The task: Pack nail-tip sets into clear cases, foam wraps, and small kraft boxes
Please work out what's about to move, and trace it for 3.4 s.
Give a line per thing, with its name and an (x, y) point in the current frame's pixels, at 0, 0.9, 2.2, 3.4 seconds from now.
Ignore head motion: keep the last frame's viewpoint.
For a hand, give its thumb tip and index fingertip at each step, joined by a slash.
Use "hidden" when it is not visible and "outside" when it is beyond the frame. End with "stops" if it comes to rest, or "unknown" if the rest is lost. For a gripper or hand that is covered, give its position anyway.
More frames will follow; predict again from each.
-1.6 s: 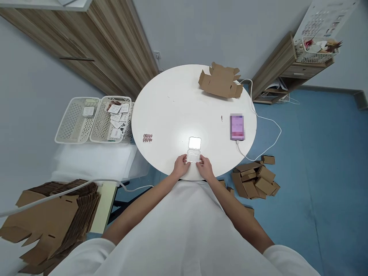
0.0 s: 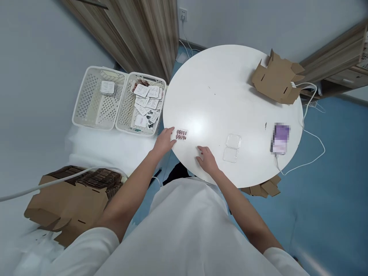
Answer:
card of dark red nail tips: (182, 135) (181, 136) (230, 155) (231, 162)
left hand: (175, 140)/(174, 129) (176, 141)/(180, 129) (222, 160)/(227, 148) (226, 160)/(223, 157)
right hand: (198, 157)/(197, 147) (186, 141)/(187, 131) (233, 161)/(234, 149) (236, 166)/(236, 155)

